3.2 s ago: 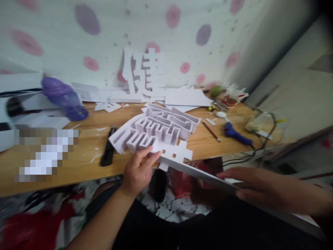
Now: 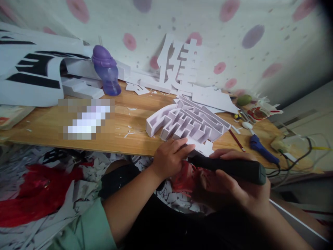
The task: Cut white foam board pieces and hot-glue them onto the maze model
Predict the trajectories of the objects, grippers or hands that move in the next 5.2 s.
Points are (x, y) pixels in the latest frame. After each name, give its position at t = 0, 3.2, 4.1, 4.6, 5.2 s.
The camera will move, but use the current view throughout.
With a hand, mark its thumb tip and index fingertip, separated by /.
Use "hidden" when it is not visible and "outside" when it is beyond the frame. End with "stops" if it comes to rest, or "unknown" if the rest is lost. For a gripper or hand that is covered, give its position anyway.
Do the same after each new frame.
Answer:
long white foam board strip: (278, 212) (297, 156) (203, 141) (210, 130) (217, 132)
black utility knife: (226, 167) outside (228, 119) (236, 165) (243, 188)
left hand: (186, 152)/(194, 147) (208, 143)/(195, 150) (195, 168)/(179, 159) (172, 158)/(165, 177) (177, 165)/(169, 181)
right hand: (218, 172)/(223, 159) (281, 180)/outside (208, 143)/(208, 118) (231, 179)/(216, 145) (225, 190)/(219, 159)

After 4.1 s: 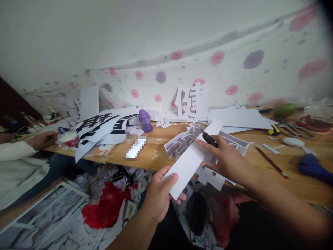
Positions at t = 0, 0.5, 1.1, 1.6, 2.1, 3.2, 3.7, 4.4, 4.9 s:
long white foam board strip: (194, 157) (198, 149) (202, 150) (205, 147) (205, 148) (202, 146) (201, 147) (198, 151) (205, 144)
black utility knife: (209, 140) (202, 171) (195, 181) (185, 178) (184, 177) (180, 177) (183, 182) (238, 165) (267, 162)
left hand: (179, 172)/(178, 170) (166, 165)/(167, 179) (166, 168)/(168, 181) (166, 168)/(167, 181) (168, 169)/(168, 181) (164, 165)/(164, 181) (165, 163)/(165, 179) (164, 159)/(164, 167) (161, 159)/(164, 167)
right hand: (204, 159)/(196, 141) (206, 184)/(200, 159) (204, 192)/(190, 166) (199, 198)/(183, 167) (199, 193)/(183, 168) (200, 205)/(185, 175) (204, 210)/(185, 180) (244, 174)/(227, 150) (250, 145)/(253, 140)

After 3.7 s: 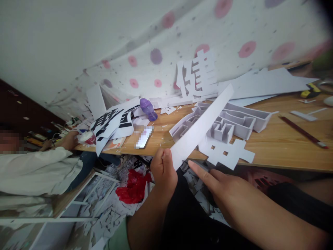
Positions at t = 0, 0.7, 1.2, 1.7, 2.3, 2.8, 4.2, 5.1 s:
long white foam board strip: (203, 126) (197, 133) (207, 123) (225, 124) (237, 132) (244, 130) (227, 108) (212, 119)
black utility knife: (189, 165) (255, 140) (296, 132) (290, 129) stops
small white foam board piece: hidden hidden hidden hidden hidden hidden (157, 155) (210, 158)
left hand: (165, 149)/(169, 164) (165, 145)/(167, 153) (161, 145)/(167, 153) (162, 147)/(169, 157) (163, 144)/(175, 152) (161, 145)/(164, 150) (149, 144)/(155, 147) (200, 158)/(203, 159)
right hand: (214, 190)/(190, 163) (262, 150)/(238, 125) (273, 114)/(277, 109) (212, 139)/(200, 119) (223, 155)/(210, 121) (215, 161)/(203, 127) (188, 132)/(182, 119) (213, 160)/(218, 165)

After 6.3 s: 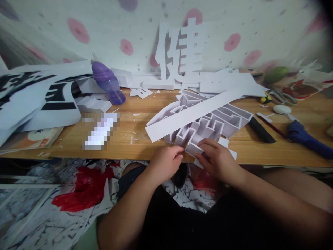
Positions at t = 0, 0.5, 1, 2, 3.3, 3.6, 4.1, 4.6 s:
left hand: (182, 155)/(188, 151) (181, 155)/(186, 151) (181, 155)/(186, 151) (181, 155)/(186, 152) (181, 156)/(185, 152) (181, 156)/(186, 152) (180, 155)/(186, 150) (185, 147)/(194, 144)

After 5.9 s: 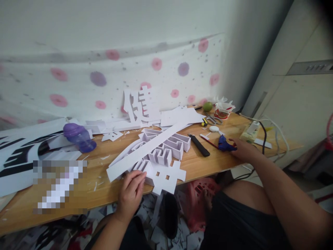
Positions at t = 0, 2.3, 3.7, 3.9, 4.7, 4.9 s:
small white foam board piece: (147, 179) (161, 203) (154, 211) (149, 208) (146, 210) (146, 211)
blue hot glue gun: (226, 145) (231, 148) hidden (210, 195) (181, 214) (182, 214)
left hand: (141, 180)/(147, 174) (150, 207)/(151, 210) (147, 212)/(151, 215) (140, 210)/(144, 209) (136, 211)/(141, 209) (135, 213)/(141, 211)
right hand: (228, 148)/(229, 143) (164, 209)/(167, 206) unknown

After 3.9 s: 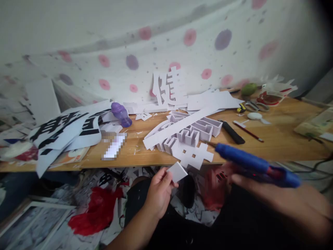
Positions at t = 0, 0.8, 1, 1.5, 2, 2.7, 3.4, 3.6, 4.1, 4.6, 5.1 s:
small white foam board piece: (177, 172) (176, 173) (176, 173) (173, 173) (168, 169) (172, 164) (173, 164) (173, 164) (173, 165) (174, 167) (171, 167)
blue hot glue gun: (255, 165) (218, 176) (218, 176) (218, 179) (217, 183) (208, 195) (203, 199) (204, 198) (208, 192) (215, 190) (228, 178)
left hand: (171, 172)/(173, 172) (169, 171)/(171, 172) (168, 172)/(171, 172) (166, 171)/(168, 172) (161, 168)/(163, 169) (166, 165)/(168, 169) (166, 166)/(169, 171) (167, 166)/(170, 170) (168, 165)/(169, 174) (170, 167)/(168, 176) (167, 167)/(167, 171)
right hand: (231, 174)/(228, 163) (209, 192)/(212, 196) (209, 191)/(212, 194) (209, 196)/(211, 193) (209, 200)/(208, 192) (204, 204)/(204, 201) (202, 202)/(203, 202) (202, 200)/(204, 200) (206, 195)/(211, 198) (209, 193)/(212, 192) (220, 185)/(216, 180)

